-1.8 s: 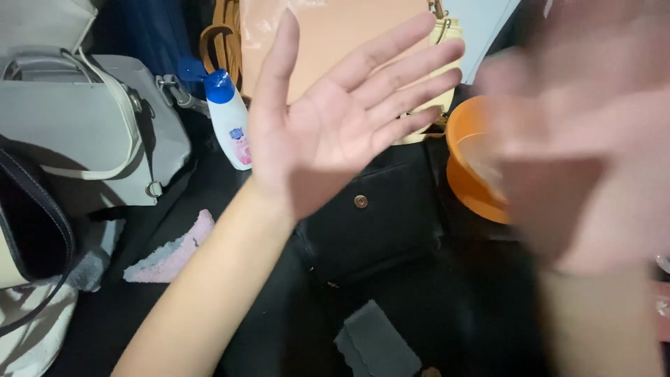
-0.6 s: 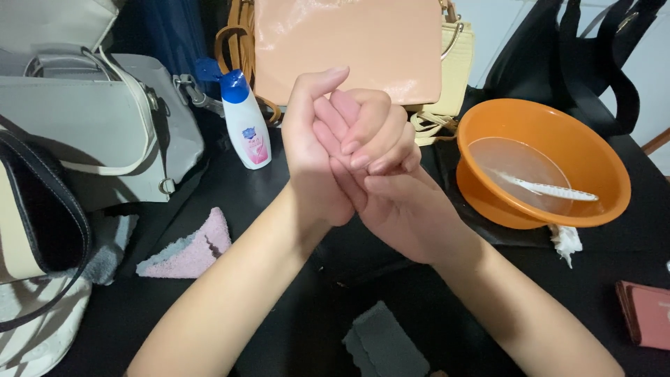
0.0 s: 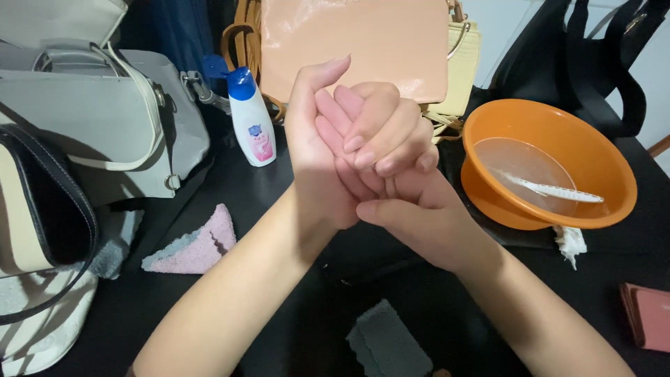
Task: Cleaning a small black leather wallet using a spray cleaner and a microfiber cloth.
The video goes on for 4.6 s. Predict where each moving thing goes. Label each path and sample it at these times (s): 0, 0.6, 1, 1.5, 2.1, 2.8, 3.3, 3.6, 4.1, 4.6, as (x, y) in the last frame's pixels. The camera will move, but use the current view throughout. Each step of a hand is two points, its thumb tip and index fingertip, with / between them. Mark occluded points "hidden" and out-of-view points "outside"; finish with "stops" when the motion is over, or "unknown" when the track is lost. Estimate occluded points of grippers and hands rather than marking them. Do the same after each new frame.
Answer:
left hand: (347, 65)/(341, 148) (426, 79)/(415, 11) (447, 105)/(444, 60) (444, 101)/(386, 85) (449, 115)/(387, 103) (401, 133)/(374, 111) (428, 134)/(380, 114) (431, 132)/(380, 114) (444, 142)/(387, 137) (375, 166)/(353, 91)
right hand: (362, 207)/(346, 150) (550, 64)/(533, 31) (500, 97)/(485, 80) (539, 109)/(486, 80) (524, 116)/(489, 85) (449, 144)/(459, 122) (448, 129)/(467, 116) (446, 122)/(466, 122) (443, 132)/(483, 116) (474, 162)/(552, 114)

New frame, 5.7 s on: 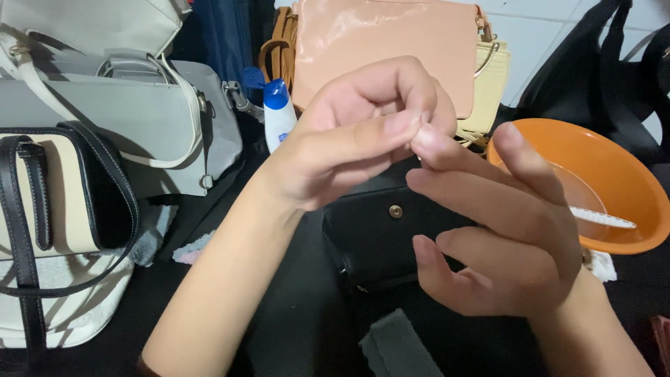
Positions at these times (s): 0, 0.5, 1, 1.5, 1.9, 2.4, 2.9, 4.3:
left hand: (409, 125)/(414, 131) (343, 27)/(462, 21) (356, 36)/(473, 50) (389, 73)/(439, 124) (371, 59)/(444, 123) (372, 65)/(346, 150) (348, 59)/(338, 139) (356, 62)/(346, 134)
right hand: (427, 234)/(458, 253) (367, 205)/(363, 135) (335, 230)/(337, 158) (361, 207)/(341, 148) (380, 183)/(345, 141) (566, 149)/(542, 211) (580, 123)/(583, 200) (579, 109)/(572, 169)

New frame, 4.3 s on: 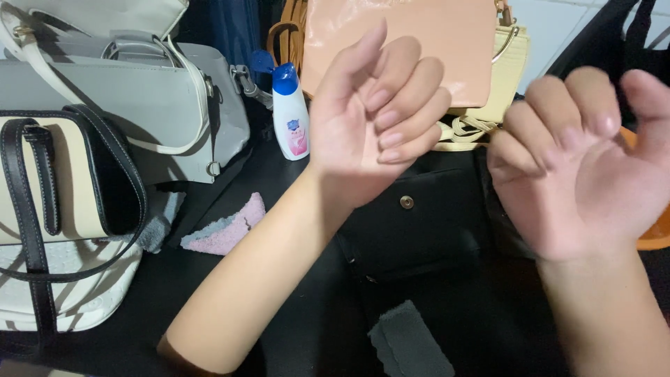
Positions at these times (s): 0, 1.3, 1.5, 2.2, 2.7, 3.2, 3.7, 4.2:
left hand: (379, 32)/(365, 110) (498, 112)/(511, 115) (496, 104)/(506, 109) (526, 128)/(544, 113) (519, 129)/(546, 117) (519, 124)/(488, 145) (512, 94)/(508, 80) (497, 86)/(461, 104)
right hand: (616, 86)/(605, 151) (577, 86)/(552, 85) (550, 101)/(533, 104) (549, 112)/(539, 87) (546, 122)/(535, 94) (529, 119)/(524, 95) (531, 119)/(506, 80) (563, 108)/(486, 109)

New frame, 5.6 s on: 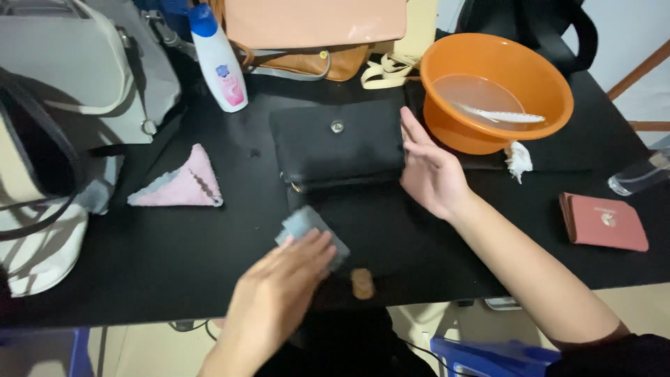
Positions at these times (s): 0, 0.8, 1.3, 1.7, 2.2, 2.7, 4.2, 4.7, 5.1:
gray microfiber cloth: (312, 237) (303, 209) (392, 273) (247, 211) (342, 237) (231, 219) (306, 104) (299, 146) (300, 169)
left hand: (317, 278)/(340, 253) (329, 225)/(332, 193) (375, 281)/(392, 260) (256, 218)/(252, 198) (361, 270)/(375, 234) (234, 240)/(231, 210) (313, 135)/(315, 80) (299, 179)/(316, 148) (306, 211)/(318, 173)
right hand: (407, 144)/(398, 110) (371, 199)/(407, 97) (370, 203)/(404, 102) (370, 202)/(398, 102) (370, 201)/(395, 106) (370, 201)/(392, 106) (367, 200)/(391, 107) (366, 203)/(387, 110) (366, 206)/(386, 111)

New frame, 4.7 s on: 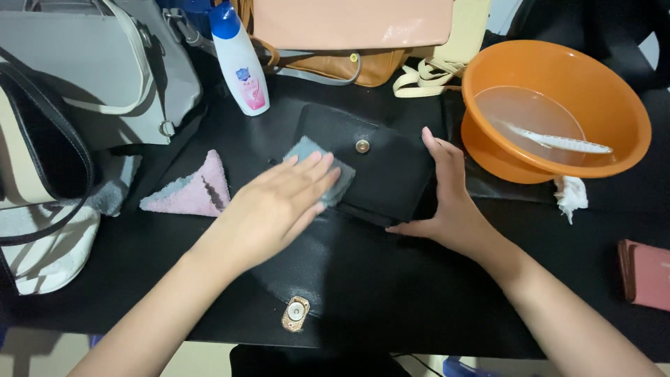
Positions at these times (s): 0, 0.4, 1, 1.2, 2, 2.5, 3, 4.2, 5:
gray microfiber cloth: (319, 171) (318, 195) (321, 218) (320, 221) (378, 141) (365, 203) (414, 126) (408, 100) (409, 220)
left hand: (318, 204)/(338, 173) (321, 241)/(338, 201) (309, 210)/(325, 178) (309, 209)/(310, 188) (368, 158)/(386, 142) (345, 219)/(373, 206) (400, 134)/(419, 118) (399, 110)/(409, 95) (386, 228)/(411, 227)
right hand: (389, 235)/(424, 132) (390, 238)/(423, 134) (388, 235)/(423, 132) (389, 235)/(423, 133) (388, 235)/(426, 132) (388, 237)/(431, 131) (390, 230)/(455, 124) (391, 233)/(445, 130) (394, 238)/(446, 129)

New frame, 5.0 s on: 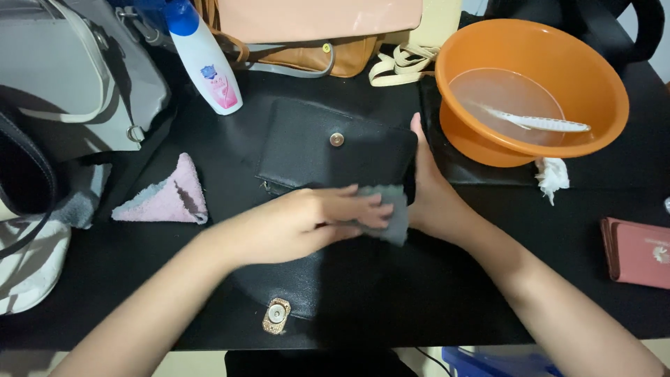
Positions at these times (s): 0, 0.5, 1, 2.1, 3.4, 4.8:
small black leather wallet: (333, 171) (330, 174) (331, 176) (345, 187) (333, 162) (323, 174)
gray microfiber cloth: (381, 213) (279, 89) (298, 130) (339, 140) (363, 262) (362, 167)
left hand: (358, 222)/(383, 219) (270, 100)/(278, 62) (286, 168)/(316, 137) (325, 176)/(350, 151) (375, 212)/(415, 202) (371, 216)/(419, 182)

